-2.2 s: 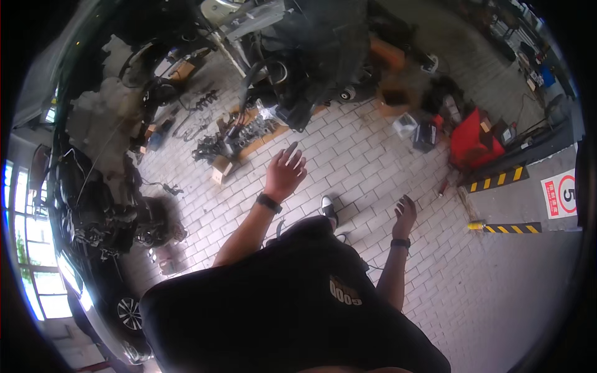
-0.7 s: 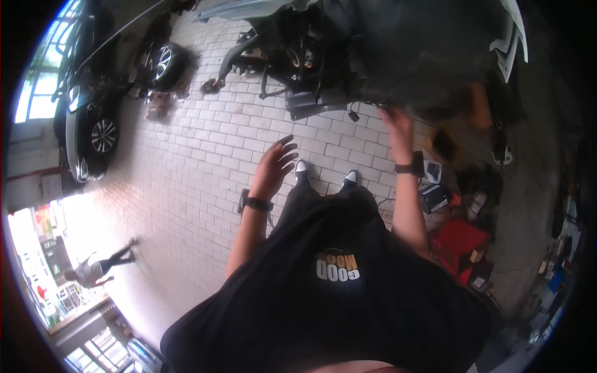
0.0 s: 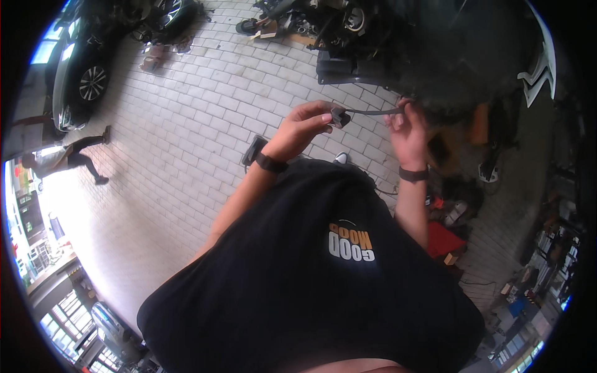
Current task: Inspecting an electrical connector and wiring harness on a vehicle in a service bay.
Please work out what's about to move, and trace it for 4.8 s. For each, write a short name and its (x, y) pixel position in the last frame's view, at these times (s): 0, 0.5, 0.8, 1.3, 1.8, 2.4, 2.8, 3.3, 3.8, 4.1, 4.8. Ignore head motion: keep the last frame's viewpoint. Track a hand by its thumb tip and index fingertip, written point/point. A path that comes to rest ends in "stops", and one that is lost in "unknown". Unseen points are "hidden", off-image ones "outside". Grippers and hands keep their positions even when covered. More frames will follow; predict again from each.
thin black cable with small connector: (359, 113) (358, 109) (367, 111) (358, 108) (391, 85) (391, 85) (391, 85) (372, 60) hidden hidden hidden
thick wiring harness with large black connector: (256, 24) (256, 24) (256, 24) (256, 24) (256, 24) (256, 24) (256, 24) (256, 24) (247, 25) (224, 22) (228, 25)
left hand: (328, 115)/(341, 110) (327, 105)/(337, 105) (335, 108)/(344, 108) (321, 101)/(329, 103) (323, 107)/(330, 103) (273, 76)/(285, 69) (262, 88)/(274, 80) (237, 56)/(253, 49) (234, 37)/(254, 30) (207, 46)/(235, 27) (201, 52)/(231, 35)
right hand: (411, 107)/(404, 105) (414, 105)/(402, 104) (419, 104)/(407, 104) (401, 107)/(392, 110) (392, 106)/(389, 103) (401, 79)/(395, 69) (383, 58)/(377, 51) (386, 57)/(378, 49) (389, 64)/(377, 61) (352, 68)/(342, 69) (311, 46)/(308, 43)

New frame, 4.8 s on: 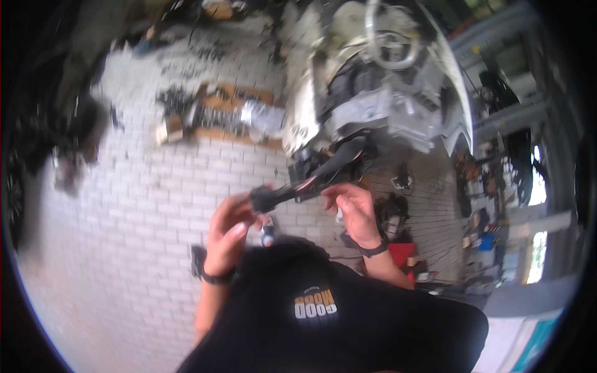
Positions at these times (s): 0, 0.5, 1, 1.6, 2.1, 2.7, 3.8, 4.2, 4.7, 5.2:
thick wiring harness with large black connector: (280, 195) (265, 180) (258, 168) (263, 169) hidden hidden hidden hidden hidden hidden
left hand: (246, 227)/(256, 194) (232, 188)/(244, 175) (229, 179)/(239, 170) (167, 256)/(168, 238) (85, 325)/(80, 311) outside/(104, 366) unknown
right hand: (343, 199)/(331, 192) (381, 184)/(382, 167) (369, 189)/(367, 174) (313, 210)/(304, 203) (184, 232)/(179, 231) (222, 215)/(224, 211) (68, 218)/(70, 220) (48, 216)/(50, 217) (32, 189)/(33, 191) (26, 169)/(26, 171)

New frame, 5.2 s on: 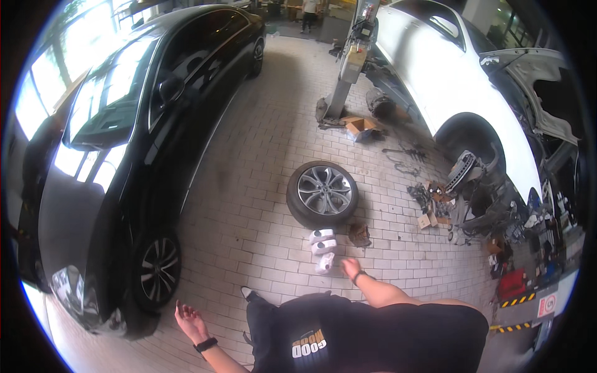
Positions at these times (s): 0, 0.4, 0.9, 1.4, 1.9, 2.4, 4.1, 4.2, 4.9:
left hand: (175, 309)/(176, 302) (158, 210)/(163, 207) (186, 137)/(190, 137) (263, 115)/(266, 118) (301, 187)/(298, 189) (325, 288)/(324, 293) (534, 263)/(536, 256) (538, 305)/(544, 300) (555, 294)/(557, 291)
right hand: (344, 261)/(343, 264) (341, 276)/(340, 278) (313, 185)/(312, 186) (293, 248)/(294, 247) (191, 296)/(194, 293) (182, 337)/(187, 337) outside outside (462, 370)/(460, 369)

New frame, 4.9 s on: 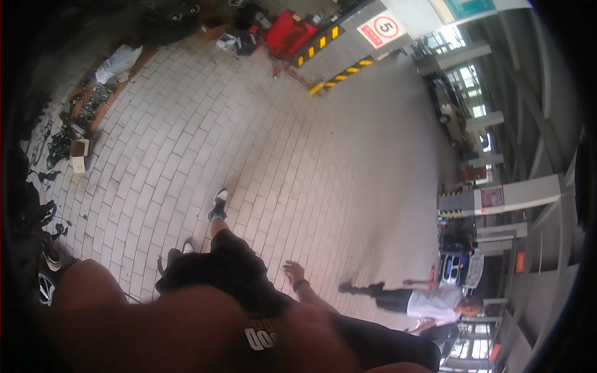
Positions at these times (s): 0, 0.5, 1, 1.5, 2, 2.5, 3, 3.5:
left hand: outside/(371, 372) (222, 25)/outside outside unknown
right hand: (285, 262)/(282, 260) (288, 153)/(283, 153) (253, 110)/(249, 113) (250, 89)/(247, 93) (220, 49)/(217, 54) (209, 35)/(207, 38) (209, 13)/(206, 17) outside

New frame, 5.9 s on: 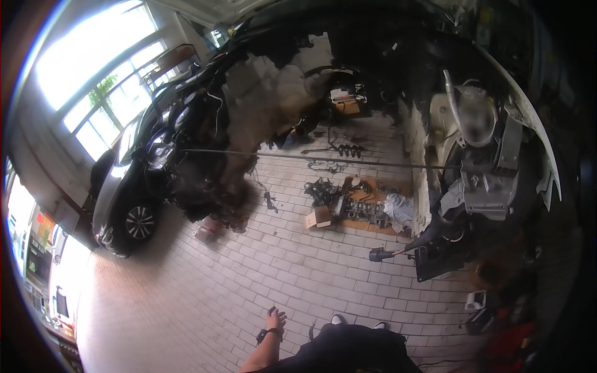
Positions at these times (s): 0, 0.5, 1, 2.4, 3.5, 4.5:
left hand: (277, 310)/(275, 308) (274, 314)/(274, 313) (282, 314)/(281, 312) outside unknown

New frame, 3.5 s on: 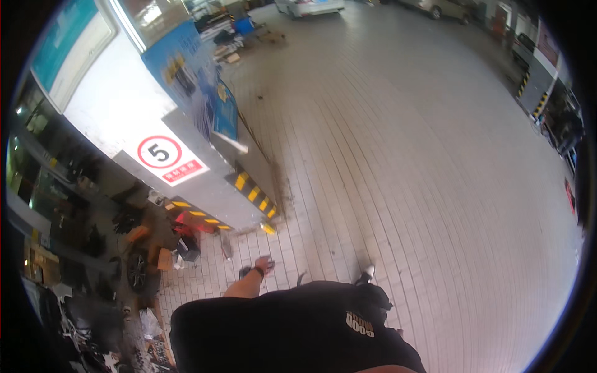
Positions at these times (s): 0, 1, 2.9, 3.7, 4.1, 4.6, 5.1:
left hand: (270, 256)/(271, 256) (304, 135)/(304, 138) (278, 79)/(279, 83) (247, 69)/(248, 72) (236, 71)/(237, 73) (229, 71)/(230, 74) (201, 74)/(201, 77)
right hand: (398, 328)/(395, 327) (435, 189)/(433, 193) (341, 58)/(341, 61) (303, 43)/(304, 45) (287, 46)/(288, 47) (236, 44)/(237, 46) (249, 52)/(248, 52)

